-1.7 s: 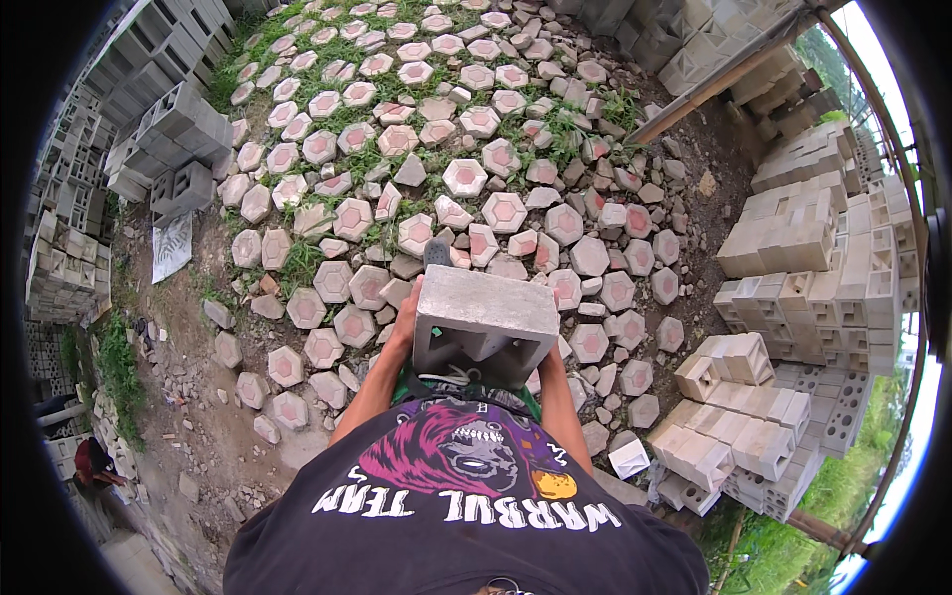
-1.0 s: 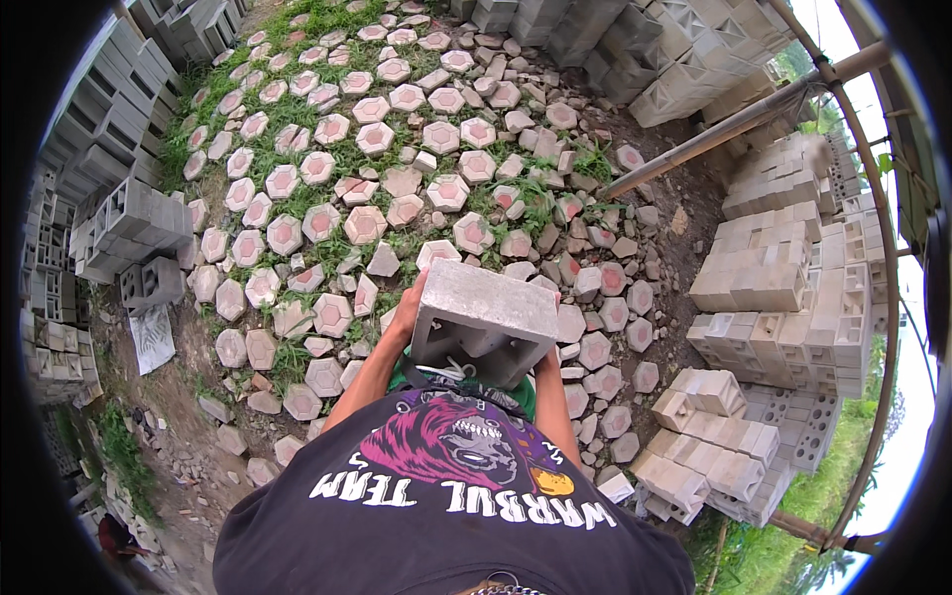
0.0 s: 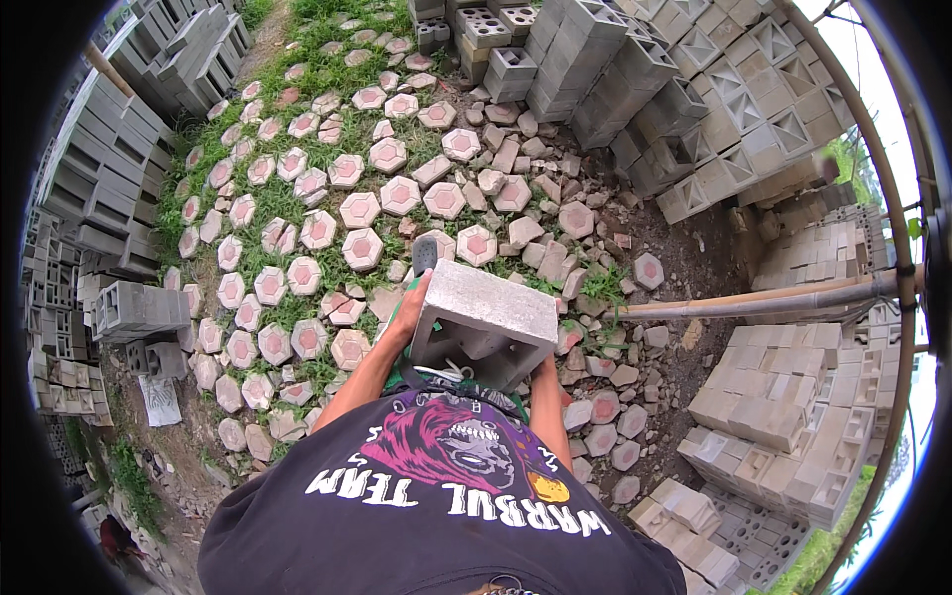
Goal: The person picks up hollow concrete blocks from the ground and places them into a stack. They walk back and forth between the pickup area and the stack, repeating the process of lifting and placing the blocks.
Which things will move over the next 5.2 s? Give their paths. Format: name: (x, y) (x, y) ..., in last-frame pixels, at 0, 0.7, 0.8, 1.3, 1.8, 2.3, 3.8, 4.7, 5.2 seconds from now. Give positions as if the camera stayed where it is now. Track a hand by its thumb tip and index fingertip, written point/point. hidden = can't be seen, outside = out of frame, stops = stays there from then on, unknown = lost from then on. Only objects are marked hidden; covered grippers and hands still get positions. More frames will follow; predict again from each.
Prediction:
light gray hollow concrete block: (483, 323) (465, 115) (459, 103) (446, 45) (486, 10) (495, 54) (502, 77) (506, 65) (513, 56)
left hand: (427, 274)/(445, 290) (415, 96)/(435, 110) (408, 90)/(426, 104) (397, 59)/(413, 67) (442, 16)/(455, 27) (473, 46)/(471, 61) (483, 73)/(480, 82) (476, 62)/(486, 67) (488, 51)/(498, 56)
right hand: (556, 305)/(521, 305) (525, 109)/(495, 116) (516, 94)/(487, 103) (485, 28)/(465, 43) (521, 22)/(503, 30) (529, 93)/(518, 101) (521, 95)/(512, 95) (522, 88)/(512, 89) (529, 77)/(521, 77)

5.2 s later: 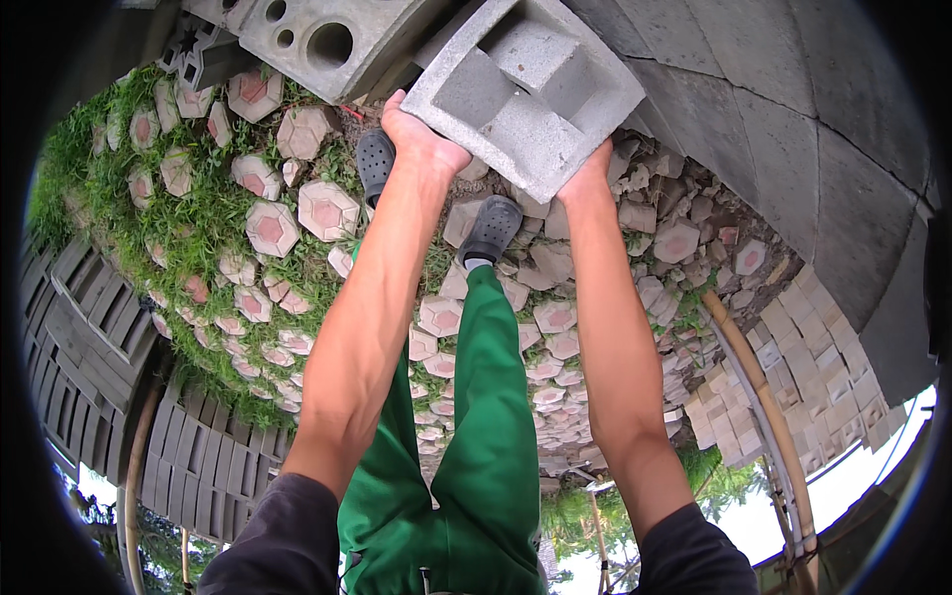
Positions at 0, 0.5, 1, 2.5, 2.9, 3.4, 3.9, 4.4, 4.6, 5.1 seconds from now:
light gray hollow concrete block: (524, 92) (533, 77) (529, 71) (521, 56) (525, 48) (525, 53) (501, 70) stops
left hand: (406, 89)/(450, 63) (395, 67)/(451, 50) (494, 102)/(476, 94) (512, 70)/(435, 68) (498, 65)/(427, 61) (495, 68)/(433, 63) (516, 244)/(519, 241) (505, 438)/(503, 436) (490, 478)/(493, 468) (457, 543)/(452, 524)
right hand: (594, 111)/(561, 93) (621, 109)/(589, 96) (599, 82)/(596, 97) (598, 73)/(594, 76) (587, 64)/(579, 69) (585, 68)/(585, 75) (530, 232)/(510, 227) (524, 433)/(529, 424) (506, 451)/(514, 447) (450, 526)/(444, 525)

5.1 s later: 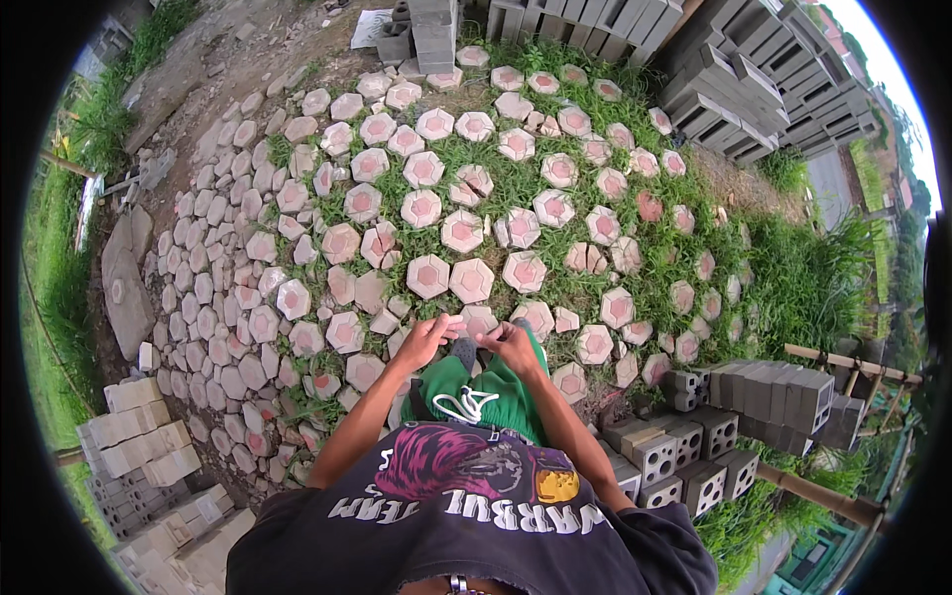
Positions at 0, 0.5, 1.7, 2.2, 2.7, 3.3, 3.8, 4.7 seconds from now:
left hand: (449, 319)/(460, 322) (461, 242)/(461, 248) (346, 96)/(362, 98) (345, 90)/(350, 84) (304, 45)/(307, 40) (262, 27)/(264, 22) (265, 19)/(267, 15) outside
right hand: (481, 339)/(495, 345) (487, 242)/(498, 262) (402, 61)/(413, 67) (364, 62)/(363, 71) (322, 20)/(330, 25) (288, 8)/(289, 13) (277, 3)/(279, 9) outside

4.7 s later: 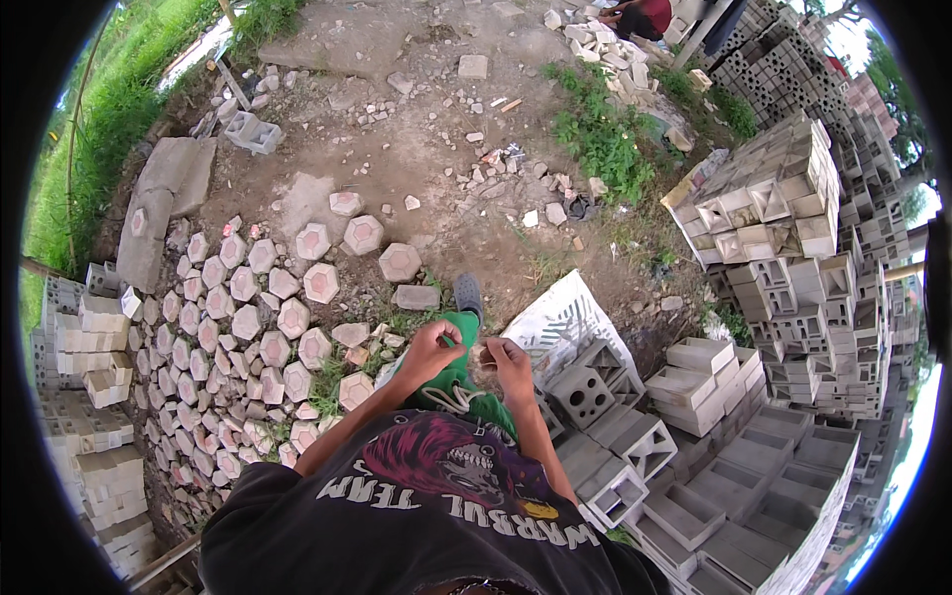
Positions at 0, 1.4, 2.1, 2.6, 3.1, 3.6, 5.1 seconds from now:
left hand: (464, 346)/(458, 339) (407, 124)/(416, 126) (360, 87)/(362, 88) (307, 83)/(308, 83) (270, 82)/(275, 80) (253, 74)/(261, 75) (272, 150)/(270, 161)
right hand: (493, 340)/(485, 343) (438, 104)/(437, 109) (367, 72)/(375, 74) (319, 68)/(328, 71) (279, 61)/(287, 63) (266, 62)/(271, 63) (268, 131)/(270, 129)

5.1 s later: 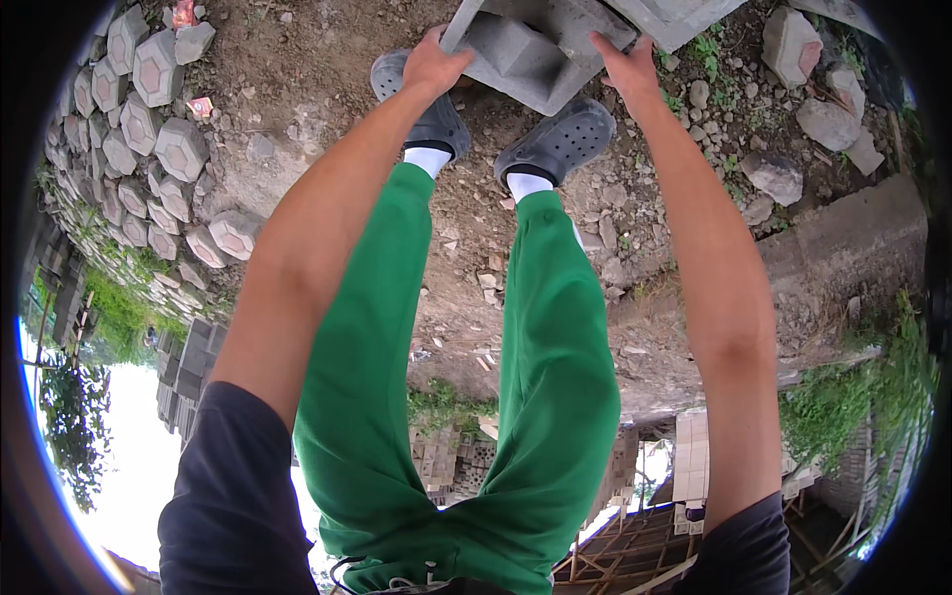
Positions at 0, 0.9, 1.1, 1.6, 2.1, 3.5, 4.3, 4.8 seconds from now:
gray hollow concrete block: (533, 45) (538, 72) (522, 157) outside hidden hidden hidden hidden
left hand: (474, 54)/(446, 28) (464, 97)/(435, 69) (409, 197)/(377, 151) outside unknown
right hand: (595, 38)/(631, 29) (598, 70)/(610, 73) (605, 180)/(621, 160) unknown

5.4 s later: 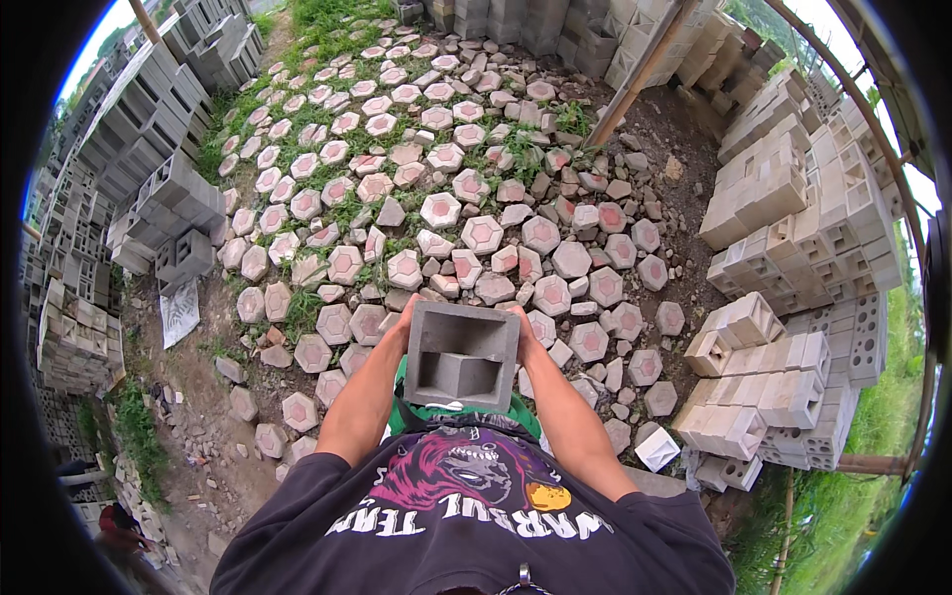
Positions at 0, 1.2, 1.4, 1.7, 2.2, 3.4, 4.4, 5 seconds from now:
gray hollow concrete block: (461, 357) (454, 183) (457, 156) (471, 133) (479, 103) (457, 36) outside outside
left hand: (427, 297)/(443, 311) (417, 154)/(433, 160) (421, 130)/(436, 135) (442, 101)/(455, 109) (452, 74)/(464, 78) (429, 25)/(441, 28) outside outside
right hand: (507, 310)/(492, 319) (481, 139)/(469, 148) (487, 118)/(471, 127) (497, 108)/(487, 113) (505, 84)/(495, 88) (474, 15)/(465, 23) outside outside

